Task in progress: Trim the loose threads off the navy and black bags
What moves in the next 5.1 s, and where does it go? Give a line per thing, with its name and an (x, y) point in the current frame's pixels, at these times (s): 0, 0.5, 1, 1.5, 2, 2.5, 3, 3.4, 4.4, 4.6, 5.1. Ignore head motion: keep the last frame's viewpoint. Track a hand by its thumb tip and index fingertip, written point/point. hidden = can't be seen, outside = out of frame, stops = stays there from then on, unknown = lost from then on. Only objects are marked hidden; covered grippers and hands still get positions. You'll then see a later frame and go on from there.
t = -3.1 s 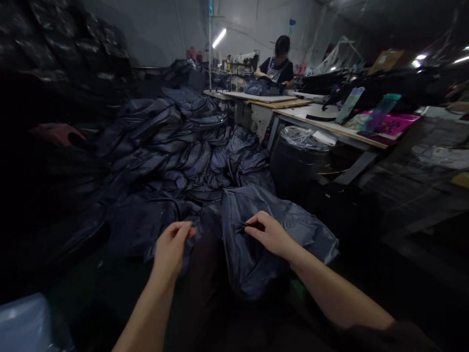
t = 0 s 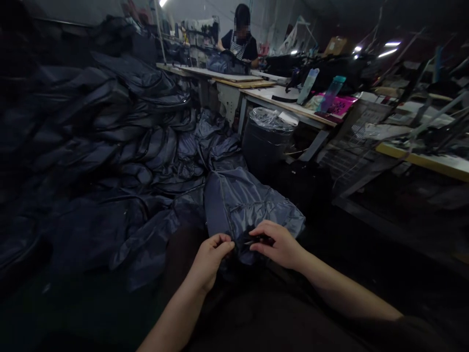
navy bag with black zipper: (249, 210) (245, 208) (236, 212) (236, 211) (236, 214) (238, 213) (240, 217) (241, 218) (240, 219) stops
small black thread snips: (258, 240) (245, 243) (254, 224) (252, 234) (256, 233) (260, 232) (261, 228) (261, 231) hidden hidden (259, 235)
left hand: (235, 243)/(232, 246) (233, 243)/(231, 244) (231, 251)/(232, 248) (235, 265)/(235, 258) (225, 238)/(226, 241) (242, 251)/(248, 252) (225, 249)/(224, 246) (237, 275)/(240, 273) (242, 290)/(250, 283) (240, 290)/(249, 283) (148, 270)/(136, 267)
right hand: (252, 249)/(249, 235) (242, 250)/(242, 242) (242, 228)/(247, 225) (240, 236)/(253, 244) (246, 238)/(259, 245) (249, 237)/(261, 244) (250, 233)/(259, 241) (250, 234)/(259, 243) (254, 268)/(254, 268) (251, 268)/(253, 267) (248, 243)/(251, 233)

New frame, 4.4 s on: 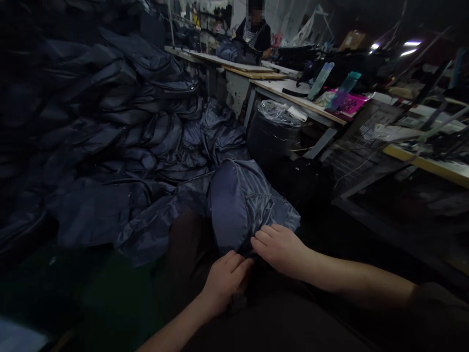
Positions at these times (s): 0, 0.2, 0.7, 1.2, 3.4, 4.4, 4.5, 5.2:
navy bag with black zipper: (247, 203) (246, 203) (246, 204) (242, 201) (222, 198) (199, 196) stops
small black thread snips: hidden hidden (265, 219) (270, 216) (282, 186) (251, 179) (249, 182) (243, 197)
left hand: (246, 267)/(253, 262) (244, 267)/(252, 262) (155, 246)/(144, 242) (248, 250)/(255, 250) (167, 206)/(161, 207) (223, 197)/(222, 199) (223, 197)/(222, 199) (230, 199)/(228, 200)
right hand: (258, 249)/(258, 249) (255, 249)/(257, 249) (254, 225)/(258, 217) (260, 221)/(263, 223) (270, 187)/(265, 188) (245, 183)/(243, 177) (244, 186)/(243, 179) (238, 201)/(237, 195)

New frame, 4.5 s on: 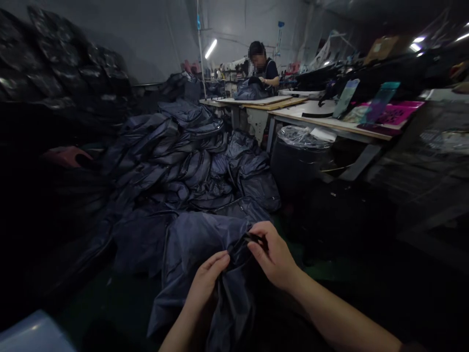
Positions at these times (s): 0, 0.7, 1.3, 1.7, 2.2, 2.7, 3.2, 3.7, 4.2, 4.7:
navy bag with black zipper: (205, 252) (204, 257) (203, 260) (198, 263) (197, 263) (194, 265) (191, 267) (191, 268) (190, 269) (190, 265)
small black thread snips: (256, 239) (251, 257) (258, 263) (252, 261) (245, 253) (244, 249) (233, 303) (244, 252) (245, 248) (238, 262)
left hand: (230, 255)/(232, 252) (236, 260)/(236, 258) (238, 264)/(237, 265) (225, 260)/(225, 259) (224, 256)/(228, 248) (230, 264)/(236, 255) (221, 261)/(225, 258) (233, 272)/(225, 271) (231, 273)/(227, 276) (220, 263)/(216, 270)
right hand: (251, 244)/(251, 234) (244, 263)/(244, 254) (250, 249)/(251, 252) (244, 266)/(239, 264) (232, 258)/(233, 263) (239, 253)/(232, 243) (230, 301)/(229, 300) (229, 269)/(231, 265) (230, 259)/(237, 263) (236, 254)/(233, 257)

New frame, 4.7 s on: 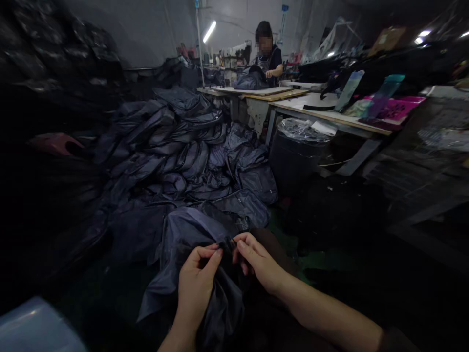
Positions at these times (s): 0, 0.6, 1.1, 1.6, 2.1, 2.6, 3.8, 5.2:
navy bag with black zipper: (191, 252) (190, 254) (190, 257) (191, 257) (199, 266) (175, 273) (196, 280) (209, 259)
small black thread snips: (238, 250) (242, 253) (244, 253) (249, 249) (257, 241) (263, 235) (250, 256) (264, 252)
left hand: (221, 251)/(216, 258) (223, 254)/(218, 260) (229, 258)/(224, 264) (230, 258)/(226, 264) (214, 256)/(208, 265) (119, 266)/(122, 264) (198, 302)/(186, 263) (226, 258)/(235, 255)
right hand: (237, 242)/(233, 245) (233, 255)/(235, 254) (233, 254)/(237, 257) (243, 249)/(244, 251) (302, 234)/(307, 240) (252, 236)/(258, 242) (236, 259)/(237, 257) (263, 256)/(262, 250)

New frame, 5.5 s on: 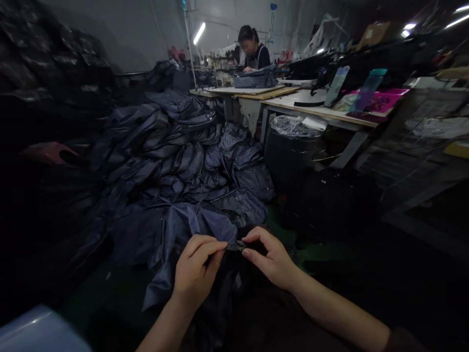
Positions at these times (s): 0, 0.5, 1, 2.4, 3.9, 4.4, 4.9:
navy bag with black zipper: (201, 249) (201, 249) (201, 249) (196, 253) hidden hidden (178, 259)
small black thread snips: (248, 245) (248, 247) (250, 244) (256, 242) (291, 213) (238, 235) hidden
left hand: (218, 249)/(226, 246) (220, 250)/(228, 246) (222, 249)/(229, 246) (234, 243)/(237, 243) unknown
right hand: (246, 252)/(246, 244) (243, 249)/(242, 244) (247, 250)/(246, 241) (250, 250)/(249, 239) (278, 209)/(280, 214) (228, 235)/(229, 235) (213, 211)/(216, 215)

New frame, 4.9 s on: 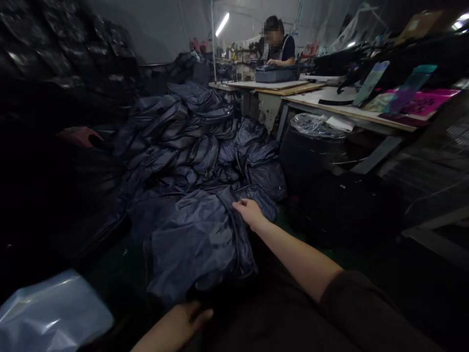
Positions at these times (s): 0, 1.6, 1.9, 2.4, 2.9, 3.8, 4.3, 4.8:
navy bag with black zipper: (199, 244) (206, 225) (226, 227) (239, 231) (243, 234) (236, 245) (233, 241) (235, 241)
small black thread snips: hidden (302, 227) (282, 219) (293, 218) (288, 222) (278, 228) (272, 228) (278, 230)
left hand: (212, 303)/(208, 314) (135, 231)/(142, 241) (173, 231)/(168, 229) (255, 267)/(255, 266) (232, 250)/(232, 247) (265, 281)/(261, 292) (270, 278)/(266, 291) (273, 272)/(269, 286)
right hand: (233, 203)/(235, 207) (289, 231)/(287, 233) (267, 220)/(269, 221) (288, 231)/(283, 223) (302, 217)/(296, 218) (272, 225)/(267, 230) (270, 230)/(269, 238) (275, 230)/(272, 232)

